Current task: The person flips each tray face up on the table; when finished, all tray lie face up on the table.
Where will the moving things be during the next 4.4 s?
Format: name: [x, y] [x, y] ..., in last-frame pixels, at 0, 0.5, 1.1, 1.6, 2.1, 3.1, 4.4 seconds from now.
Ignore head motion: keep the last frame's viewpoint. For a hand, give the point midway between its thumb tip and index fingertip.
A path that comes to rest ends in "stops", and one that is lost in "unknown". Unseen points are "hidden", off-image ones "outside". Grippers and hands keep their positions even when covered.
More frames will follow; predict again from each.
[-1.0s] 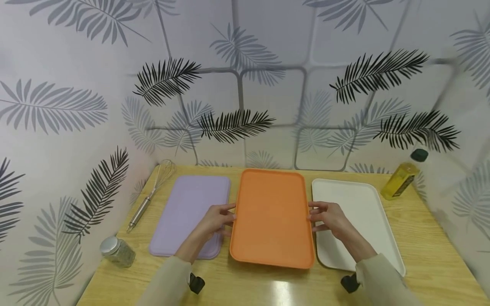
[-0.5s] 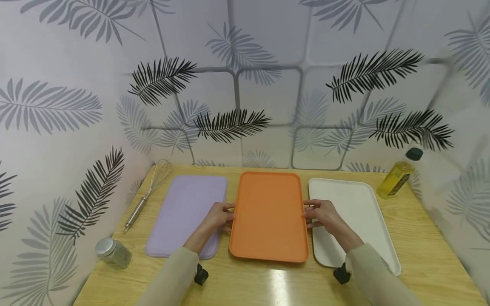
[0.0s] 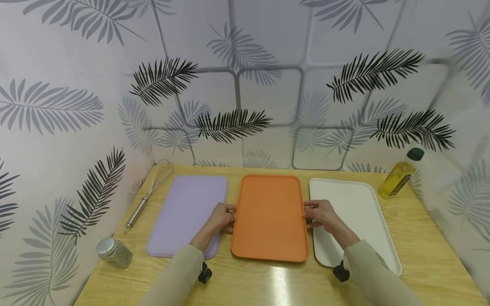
left hand: [239, 209] [240, 208] [233, 206] [194, 197] [178, 202] [177, 206] [180, 205]
right hand: [300, 205] [301, 205] [298, 201] [272, 197] [246, 199] [225, 208] [221, 207]

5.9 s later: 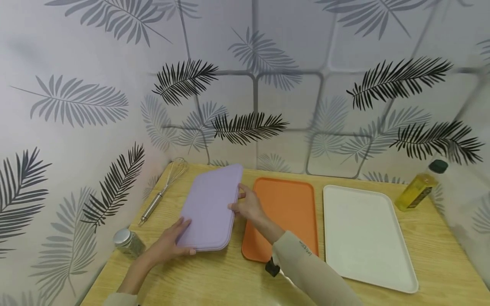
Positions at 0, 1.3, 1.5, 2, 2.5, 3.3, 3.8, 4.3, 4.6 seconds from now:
left hand: [198, 228] [203, 232] [203, 232] [206, 230] [204, 223] [202, 220] [200, 220] [191, 219] [187, 218]
right hand: [236, 192] [228, 181] [224, 178] [219, 175] [215, 175] [211, 175] [210, 175] [228, 205] [229, 207]

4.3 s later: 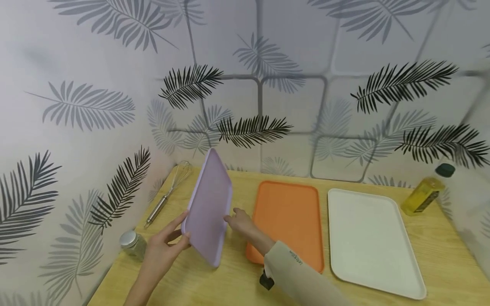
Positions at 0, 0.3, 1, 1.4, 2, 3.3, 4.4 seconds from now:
left hand: [196, 218] [192, 217] [182, 213] [176, 212] [176, 211] [185, 200] [185, 207]
right hand: [233, 206] [233, 208] [239, 209] [241, 210] [245, 206] [251, 203] [246, 204]

